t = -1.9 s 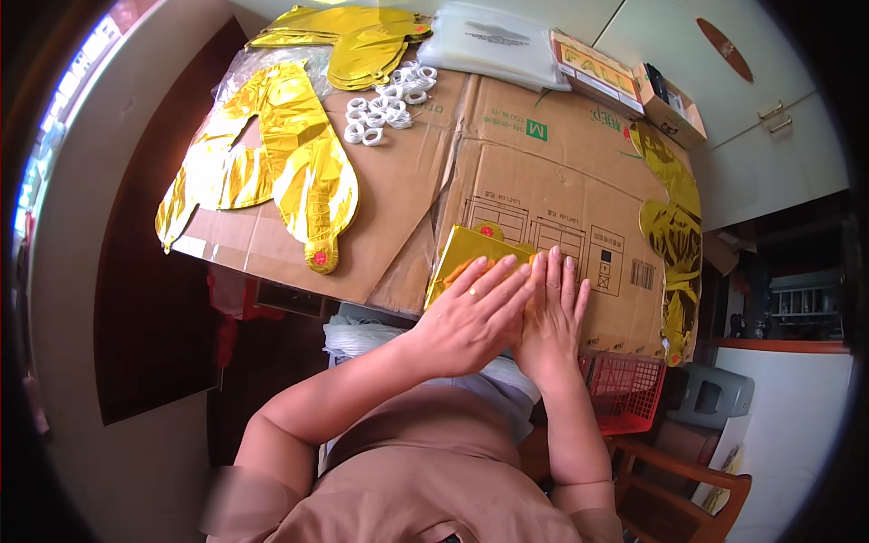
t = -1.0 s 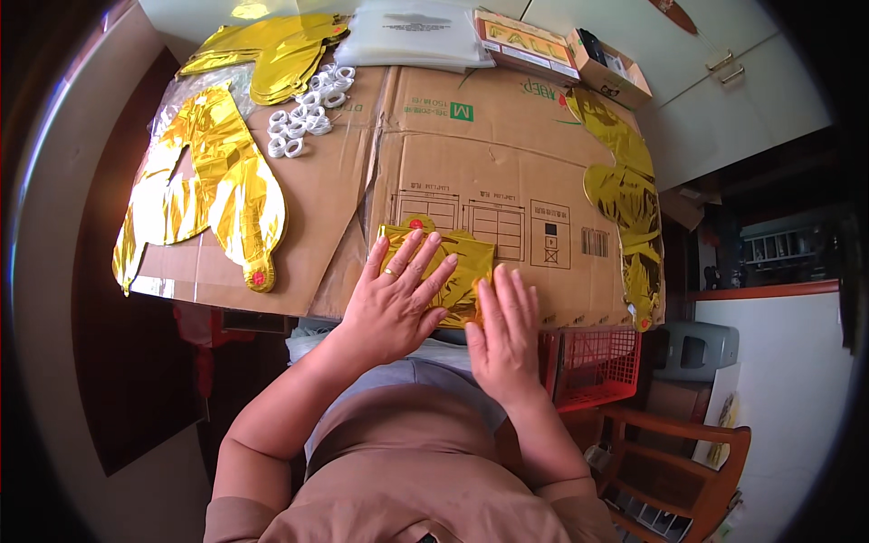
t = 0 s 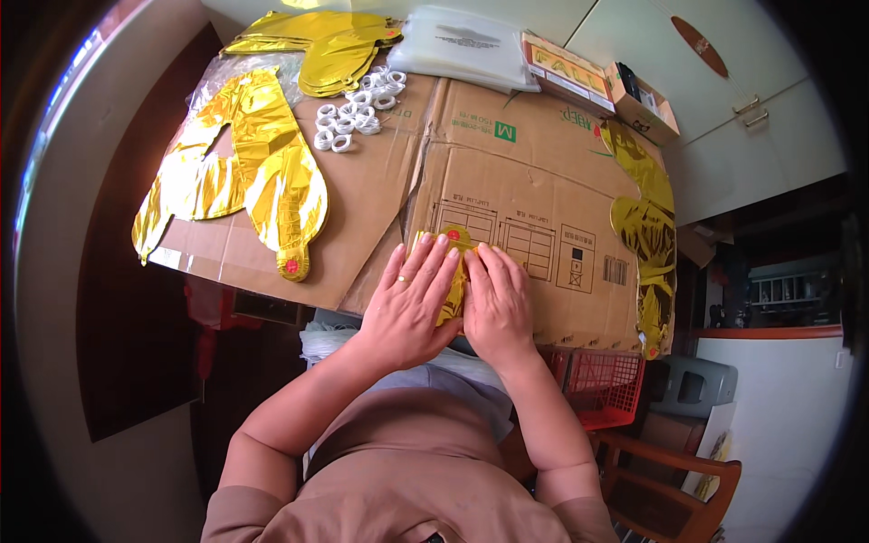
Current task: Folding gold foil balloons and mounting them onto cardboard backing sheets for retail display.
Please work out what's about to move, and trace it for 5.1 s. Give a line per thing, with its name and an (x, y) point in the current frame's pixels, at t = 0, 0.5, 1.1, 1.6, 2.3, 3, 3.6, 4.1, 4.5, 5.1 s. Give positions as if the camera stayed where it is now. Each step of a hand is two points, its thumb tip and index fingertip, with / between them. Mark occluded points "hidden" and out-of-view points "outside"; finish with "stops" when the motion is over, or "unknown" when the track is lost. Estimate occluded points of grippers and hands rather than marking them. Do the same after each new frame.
folded gold foil balloon: (462, 282) (434, 317) (448, 330) (444, 321) (448, 321) (452, 378) (450, 400) (444, 439) stops
left hand: (460, 316)/(453, 253) (415, 342)/(428, 336) (422, 355)/(433, 354) (416, 349)/(431, 349) (427, 346)/(437, 343) (407, 389)/(428, 373) (415, 398)/(429, 381) (405, 425)/(423, 410) (407, 427)/(423, 417) unknown
right hand: (467, 286)/(472, 253) (449, 324)/(448, 285) (467, 313)/(468, 280) (441, 339)/(431, 302) (444, 340)/(436, 296) (479, 380)/(460, 343) (477, 401)/(455, 359) (494, 450)/(468, 404) (496, 447)/(468, 427) (478, 425)/(465, 416)

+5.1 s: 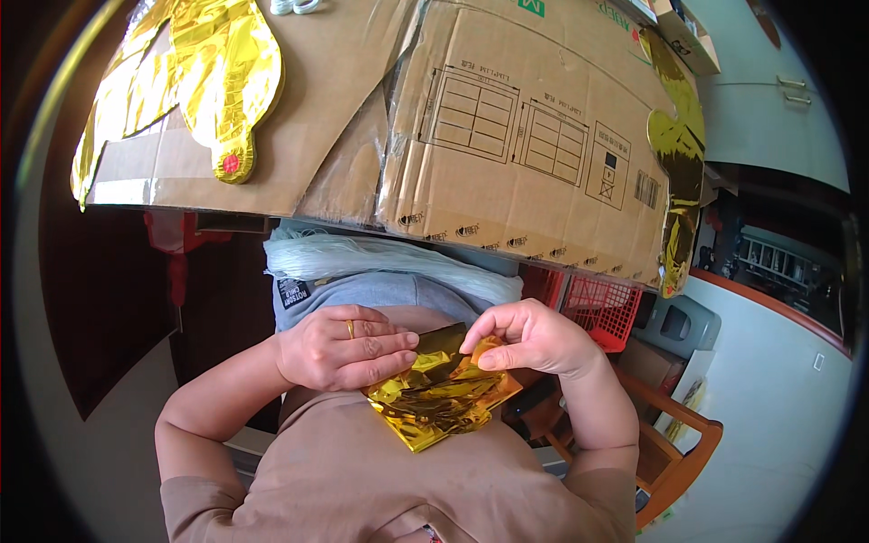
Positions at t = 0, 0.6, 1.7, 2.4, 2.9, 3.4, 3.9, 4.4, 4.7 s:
folded gold foil balloon: (439, 387) (433, 384) (425, 392) (423, 393) (421, 393) (431, 390) stops
right hand: (479, 364)/(463, 350) (468, 376)/(447, 361) (467, 409)/(450, 393) (436, 393)/(433, 359) (429, 397)/(426, 348) (455, 399)/(441, 361) (466, 404)/(470, 395) (450, 391)/(466, 391) (450, 403)/(468, 397)

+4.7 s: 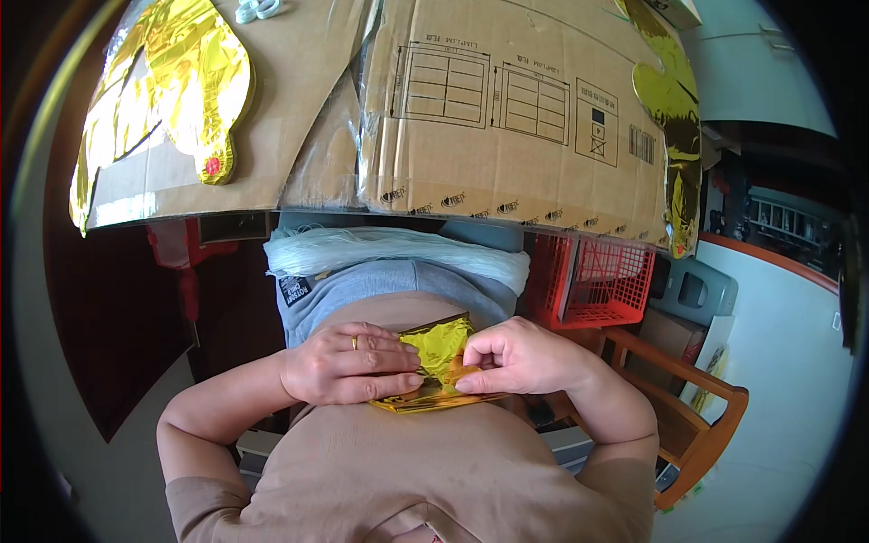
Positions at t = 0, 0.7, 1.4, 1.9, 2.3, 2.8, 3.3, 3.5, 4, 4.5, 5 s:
folded gold foil balloon: (439, 367) (435, 365) (440, 357) (439, 358) (439, 358) (437, 301) (455, 234) (451, 235) (453, 257) (470, 280) (473, 277)
left hand: (388, 386)/(417, 378) (385, 385)/(411, 374) (386, 366)/(406, 360) (386, 369)/(402, 358) (386, 375)/(404, 357) (396, 322)/(404, 307) (415, 240)/(435, 216) (413, 243)/(429, 226) (415, 245)/(431, 235) (439, 265)/(460, 256) (438, 234)/(450, 244)
right hand: (458, 385)/(478, 378) (460, 370)/(463, 342) (476, 385)/(489, 356) (481, 388)/(472, 341) (483, 383)/(468, 348) (477, 324)/(477, 310) (500, 212)/(494, 208) (486, 216)/(484, 210) (489, 236)/(486, 235) (491, 271)/(472, 265) (482, 261)/(475, 258)

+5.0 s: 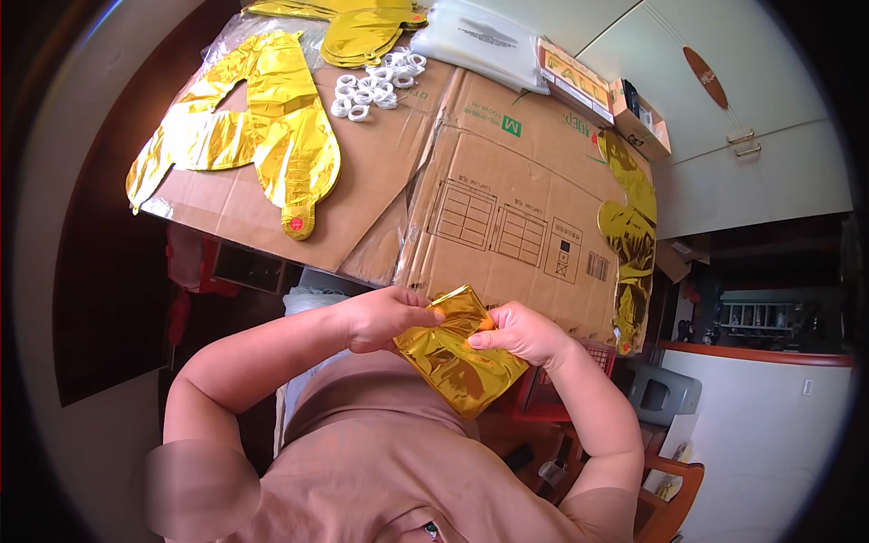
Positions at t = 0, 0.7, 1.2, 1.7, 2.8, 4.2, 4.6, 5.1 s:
folded gold foil balloon: (460, 353) (483, 327) (482, 330) (501, 264) (489, 239) (504, 240) stops
left hand: (441, 318)/(446, 328) (430, 302)/(438, 305) (426, 300)/(435, 306) (438, 248)/(437, 225) (469, 233)/(483, 205) (452, 214)/(465, 192) stops
right hand: (469, 341)/(462, 341) (495, 319)/(483, 319) (493, 316)/(482, 317) (504, 251)/(505, 253) (483, 258)/(507, 213) (569, 106)/(575, 86) (573, 102)/(576, 97) (578, 101)/(574, 94)

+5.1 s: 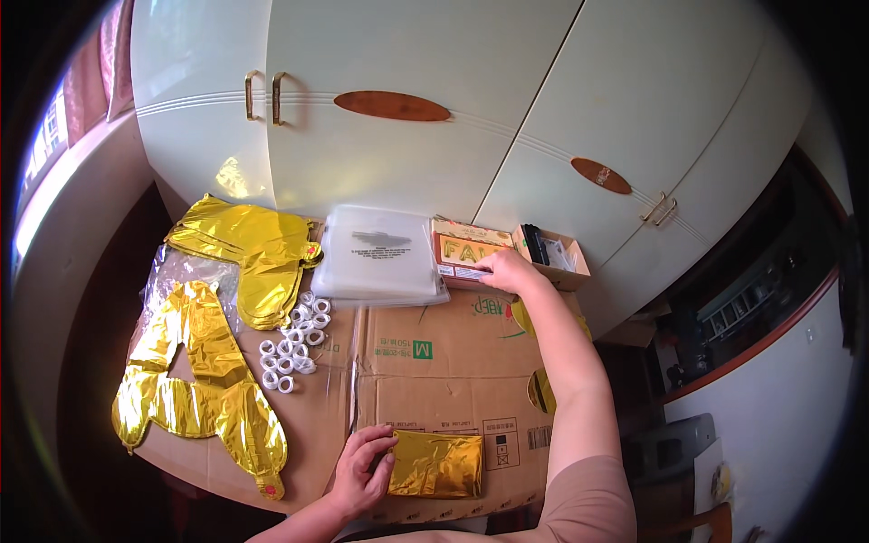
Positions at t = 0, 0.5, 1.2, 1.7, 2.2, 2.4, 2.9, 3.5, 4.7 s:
FALL backing card with grey back: (474, 252) (474, 252) (475, 254) (480, 223) (467, 300) (438, 355) (430, 387) (347, 526) outside
left hand: (392, 457)/(394, 440) (392, 457)/(395, 442) (393, 457)/(395, 442) (391, 458)/(397, 445) (362, 393)/(358, 369) (377, 366)/(384, 349) (364, 393)/(368, 372) (306, 540)/(318, 538) outside
right hand: (483, 275)/(479, 268) (465, 287)/(470, 265) (474, 288)/(478, 267) (506, 247)/(509, 248) (523, 308)/(523, 319) (497, 353)/(496, 358) (475, 397)/(473, 368) (399, 512)/(396, 504) outside

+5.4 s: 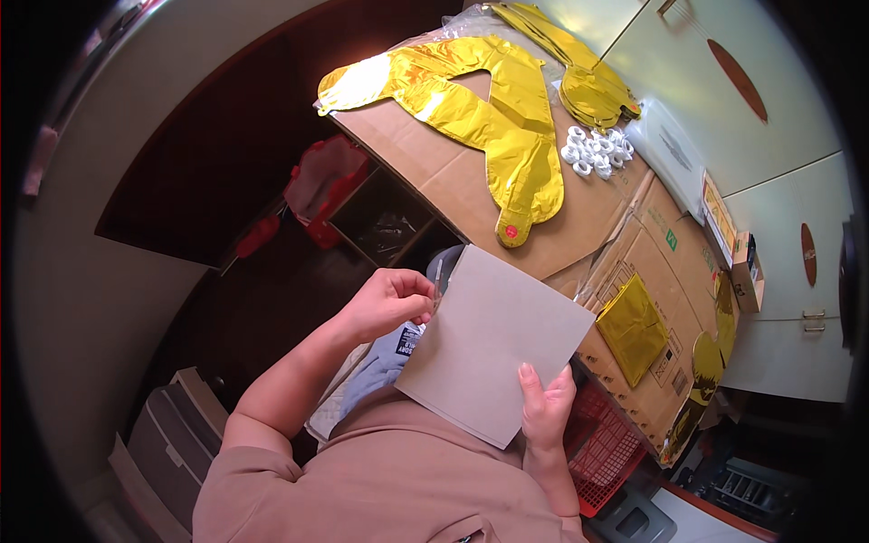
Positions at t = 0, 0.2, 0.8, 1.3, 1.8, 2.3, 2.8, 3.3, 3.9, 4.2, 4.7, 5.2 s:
thin cardboard strip: (439, 276) (443, 279) (435, 275) (428, 275) (443, 284) (390, 235) hidden hidden hidden hidden hidden hidden
left hand: (431, 300)/(435, 303) (432, 305)/(431, 308) (431, 295)/(433, 301) (427, 291)/(426, 300) (429, 303)/(430, 305) (382, 253)/(378, 239) (449, 251)/(448, 254) (440, 245)/(438, 249) (442, 272)/(441, 270) (439, 270)/(440, 272) (441, 271)/(440, 276) (435, 269)/(435, 271)
right hand: (526, 365)/(534, 352) (522, 365)/(531, 353) (522, 362)/(534, 345) (527, 364)/(539, 342) (529, 356)/(538, 346) (527, 361)/(541, 335) (516, 362)/(525, 349) stops

